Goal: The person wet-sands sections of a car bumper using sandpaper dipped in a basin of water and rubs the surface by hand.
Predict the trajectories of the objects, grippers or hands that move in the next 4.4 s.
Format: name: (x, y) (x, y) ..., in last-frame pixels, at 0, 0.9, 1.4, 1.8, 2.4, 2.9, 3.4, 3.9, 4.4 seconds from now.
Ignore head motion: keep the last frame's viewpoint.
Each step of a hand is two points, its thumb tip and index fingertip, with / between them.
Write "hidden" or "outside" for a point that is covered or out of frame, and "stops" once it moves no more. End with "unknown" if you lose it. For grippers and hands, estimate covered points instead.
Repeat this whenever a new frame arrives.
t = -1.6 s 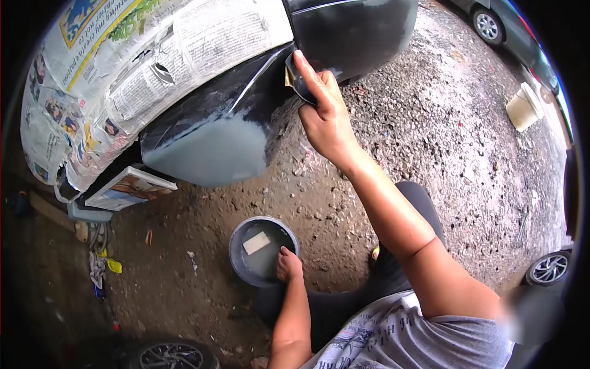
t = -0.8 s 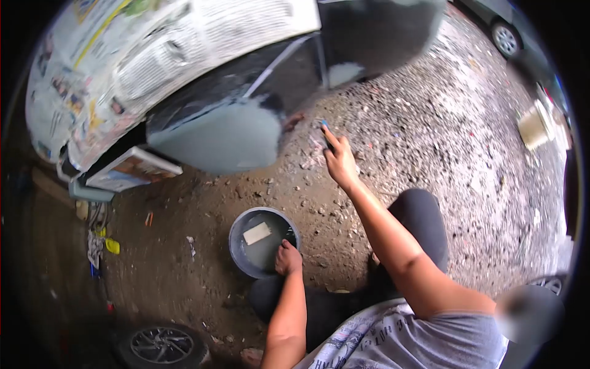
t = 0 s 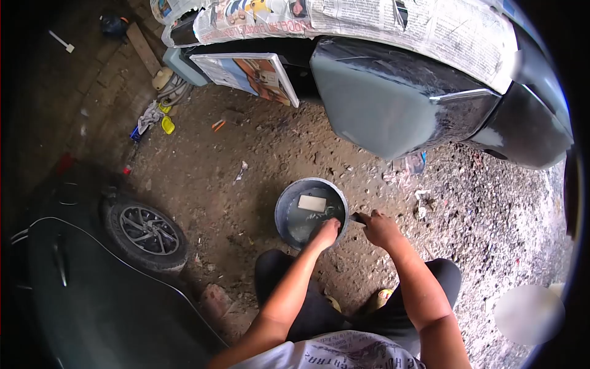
left hand: (337, 224)/(339, 222) (335, 98)/(315, 56) (264, 69)/(280, 40) (300, 120)/(313, 79) (323, 230)/(321, 231) (246, 86)/(254, 51) (276, 70)/(300, 40) (321, 79)/(321, 43) (340, 138)/(334, 117)

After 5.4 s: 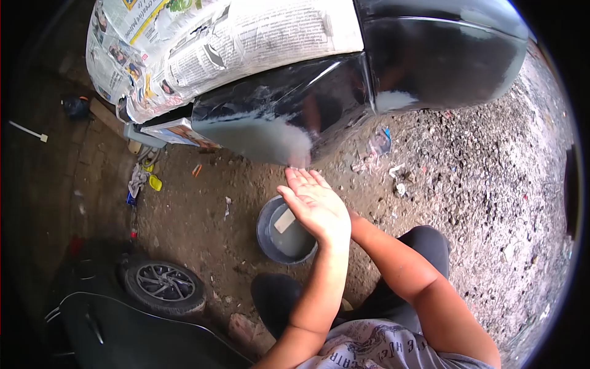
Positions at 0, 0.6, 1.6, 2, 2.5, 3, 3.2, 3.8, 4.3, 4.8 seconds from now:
black sandpaper sheet with yellow backing: hidden hidden (287, 231) (274, 222) (245, 225) (236, 239) (245, 234) (258, 225) (262, 239) hidden
left hand: (275, 190)/(291, 166) (300, 202)/(316, 190) (296, 240)/(297, 242) (280, 224)/(280, 215) (243, 230)/(241, 227) (234, 248)/(234, 246) (244, 237)/(242, 233) (248, 227)/(251, 221) (256, 236)/(259, 233) (250, 230)/(255, 228)
right hand: (293, 206)/(292, 184) (334, 224)/(325, 219) (301, 245)/(291, 232) (303, 227)/(304, 222) (297, 231)/(299, 223) (298, 245)/(301, 240) (300, 248)/(302, 245) (260, 226)/(267, 217) (251, 211)/(251, 217) (250, 219)/(259, 227)

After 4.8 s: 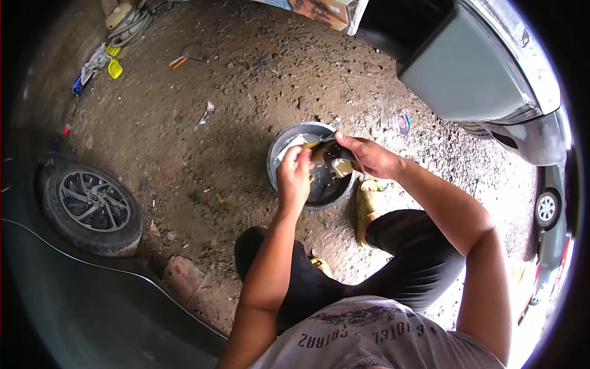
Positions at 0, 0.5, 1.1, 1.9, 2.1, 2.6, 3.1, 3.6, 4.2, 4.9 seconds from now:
black sandpaper sheet with yellow backing: hidden hidden hidden hidden hidden hidden (310, 171) (330, 162) (311, 154) (322, 152)
black sandpaper sheet with yellow backing: (327, 154) (309, 142) (305, 144) (321, 150) (322, 149) (288, 140) (271, 144) (300, 151) (290, 149) (279, 148)
left hand: (306, 149)/(309, 149) (281, 147)/(285, 147) (278, 149)/(282, 148) (306, 154)/(305, 161) (305, 154)/(304, 160) (269, 145)/(272, 147) (255, 148)/(257, 148) (297, 153)/(307, 140) (290, 148)/(293, 160) (278, 146)/(277, 142)
right hand: (338, 134)/(323, 150) (336, 148)/(330, 149) (337, 145)/(329, 143) (341, 145)/(337, 145) (343, 143)/(338, 143) (324, 182)/(322, 173) (315, 175)/(314, 170) (327, 150)/(323, 155) (331, 149)/(319, 147) (340, 141)/(333, 139)

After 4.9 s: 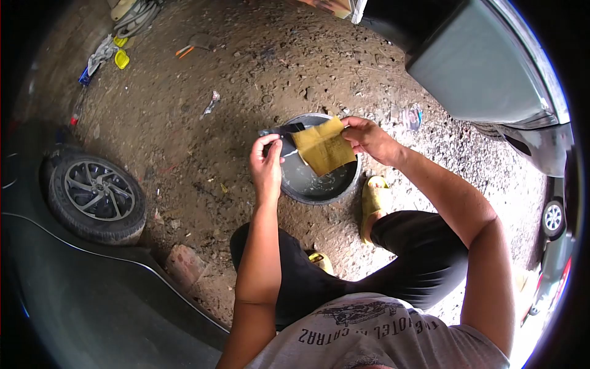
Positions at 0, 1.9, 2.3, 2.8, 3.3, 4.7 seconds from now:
black sandpaper sheet with yellow backing: (279, 141) hidden (309, 160) (333, 134) hidden hidden
left hand: (278, 139)/(277, 135) (346, 327)/(328, 316) (310, 167)/(285, 160) (315, 176)/(312, 178) (401, 173)/(376, 175) (94, 221)/(111, 231)
right hand: (344, 135)/(336, 133) (433, 312)/(439, 295) (416, 302)/(427, 272) (409, 304)/(419, 278) (421, 193)/(390, 196) unknown

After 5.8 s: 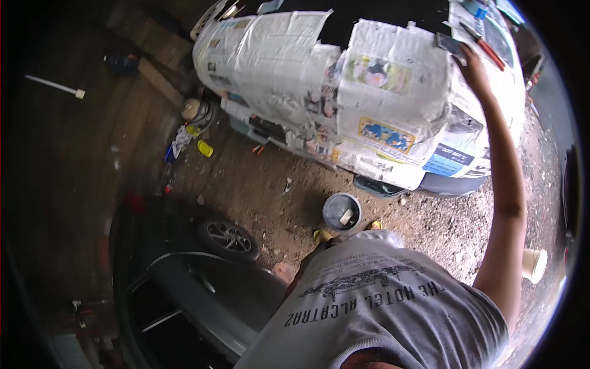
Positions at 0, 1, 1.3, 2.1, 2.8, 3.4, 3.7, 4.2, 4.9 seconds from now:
black sandpaper sheet with yellow backing: (450, 44) (509, 124) (406, 255) (336, 225) (339, 220) (367, 191) (371, 186) hidden hidden
left hand: (292, 258)/(297, 260) (275, 233)/(283, 241) (264, 204)/(262, 209) (290, 218)/(296, 207) (292, 211)/(296, 203) (289, 204)/(293, 198) (281, 197)/(288, 193) (274, 188)/(279, 184) (397, 196)/(410, 205)
right hand: (453, 54)/(457, 43) (527, 133)/(528, 124) (413, 264)/(422, 259) (335, 229)/(340, 232) (340, 221)/(342, 222) (358, 182)/(372, 184) (367, 181)/(381, 183) (355, 184)/(369, 181) (377, 189)/(392, 189)

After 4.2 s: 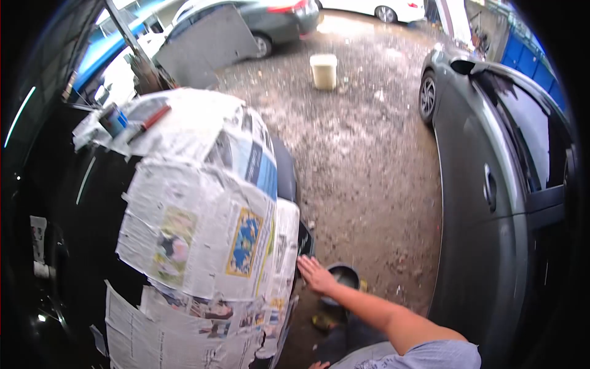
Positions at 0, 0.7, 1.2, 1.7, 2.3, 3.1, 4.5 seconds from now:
black sandpaper sheet with yellow backing: hidden hidden hidden (311, 243) (310, 273) hidden hidden
left hand: (328, 362)/(322, 357) (310, 215)/(316, 198) (291, 190)/(301, 173) (290, 193)/(297, 175) (291, 194)/(299, 179) (297, 192)/(302, 179) (297, 193)/(302, 181)
right hand: (306, 275)/(299, 260) (306, 249)/(302, 232) (304, 243)/(303, 228) (305, 263)/(302, 247) (300, 285)/(303, 270) (320, 267)/(310, 265) (301, 241)/(309, 229)

